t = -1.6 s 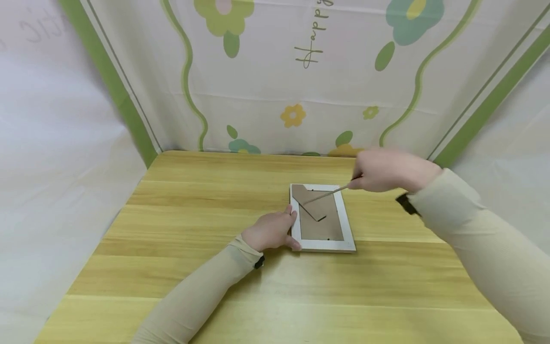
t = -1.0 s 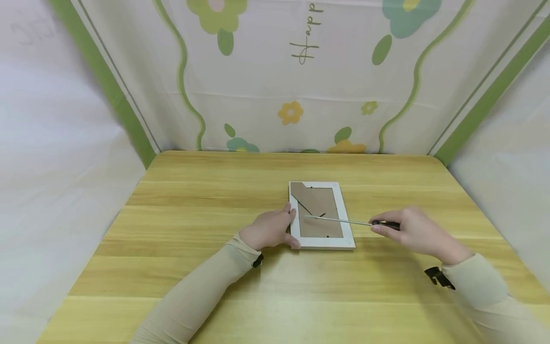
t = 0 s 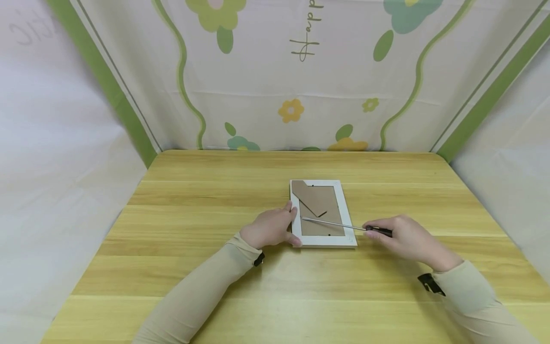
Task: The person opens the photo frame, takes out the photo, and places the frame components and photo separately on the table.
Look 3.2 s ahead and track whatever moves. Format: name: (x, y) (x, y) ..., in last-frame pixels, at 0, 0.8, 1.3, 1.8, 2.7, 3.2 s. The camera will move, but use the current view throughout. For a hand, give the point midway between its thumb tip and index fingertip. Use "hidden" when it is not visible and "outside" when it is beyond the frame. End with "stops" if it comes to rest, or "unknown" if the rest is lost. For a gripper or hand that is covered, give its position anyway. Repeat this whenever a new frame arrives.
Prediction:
black-handled screwdriver: (361, 228) (348, 210) (315, 201) (308, 203) (305, 194) (308, 187)
right hand: (366, 233) (361, 218) (330, 187) (317, 185) (305, 175) (309, 169)

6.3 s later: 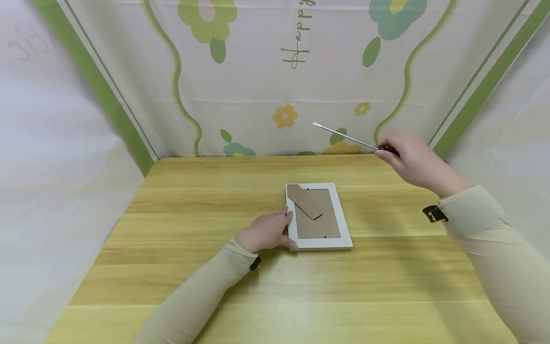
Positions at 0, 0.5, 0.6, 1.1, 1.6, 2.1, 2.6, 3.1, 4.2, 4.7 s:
black-handled screwdriver: (374, 147) (380, 177) (381, 180) (388, 189) (389, 191) (387, 196) (394, 199) stops
left hand: (296, 231) (296, 231) (296, 232) (296, 232) (296, 231) (296, 231) (297, 232) (294, 226) (283, 237) (273, 219)
right hand: (380, 155) (386, 182) (388, 185) (394, 193) (395, 195) (392, 202) (385, 189) (343, 187) (343, 204) (354, 214)

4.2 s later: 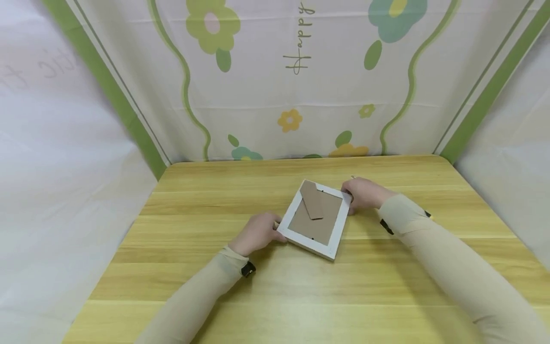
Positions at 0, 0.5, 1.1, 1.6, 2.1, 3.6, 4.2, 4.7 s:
black-handled screwdriver: (353, 178) (353, 178) (353, 178) (353, 178) (353, 178) (396, 200) (397, 201) (399, 196)
left hand: (286, 238) (277, 220) (286, 204) (290, 199) (289, 200) (296, 230) stops
right hand: (347, 206) (357, 215) (365, 243) (361, 245) (363, 244) (406, 204) (409, 208) (412, 200)

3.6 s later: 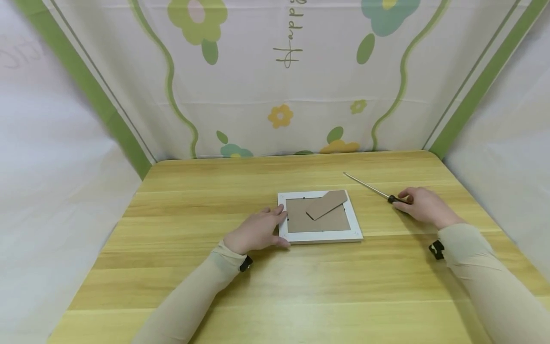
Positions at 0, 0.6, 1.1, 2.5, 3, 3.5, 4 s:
black-handled screwdriver: (388, 197) (388, 198) (391, 193) (349, 214) (345, 218) stops
right hand: (398, 201) (401, 205) (405, 196) (357, 220) (355, 223) stops

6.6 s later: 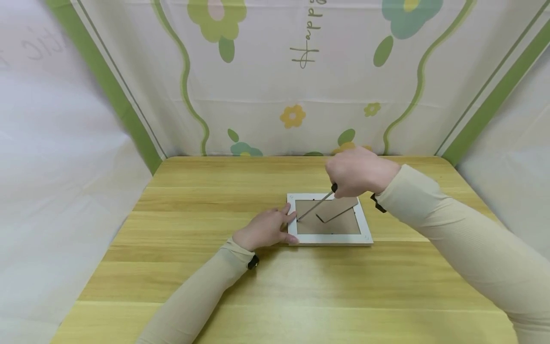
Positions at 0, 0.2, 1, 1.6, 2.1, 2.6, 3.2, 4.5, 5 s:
black-handled screwdriver: (329, 194) (335, 195) (361, 215) (357, 224) (355, 225) (354, 222) (347, 211) (326, 197) (316, 198)
right hand: (344, 190) (353, 197) (366, 219) (365, 228) (362, 230) (360, 227) (353, 218) (340, 199) (325, 195)

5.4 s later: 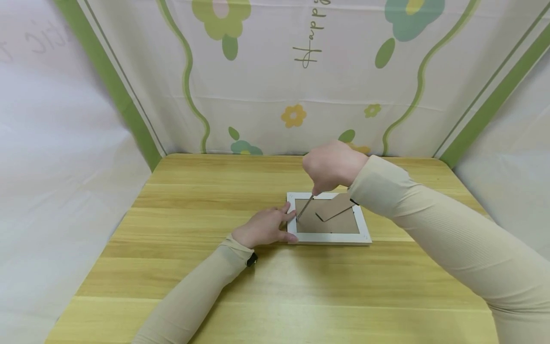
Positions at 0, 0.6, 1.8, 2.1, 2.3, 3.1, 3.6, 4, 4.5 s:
black-handled screwdriver: (312, 196) (307, 198) (304, 200) (309, 199) (317, 198) (358, 199) (364, 215) (370, 224) (364, 233)
right hand: (318, 190) (314, 186) (307, 186) (315, 195) (326, 197) (365, 202) (375, 220) (381, 231) (375, 238)

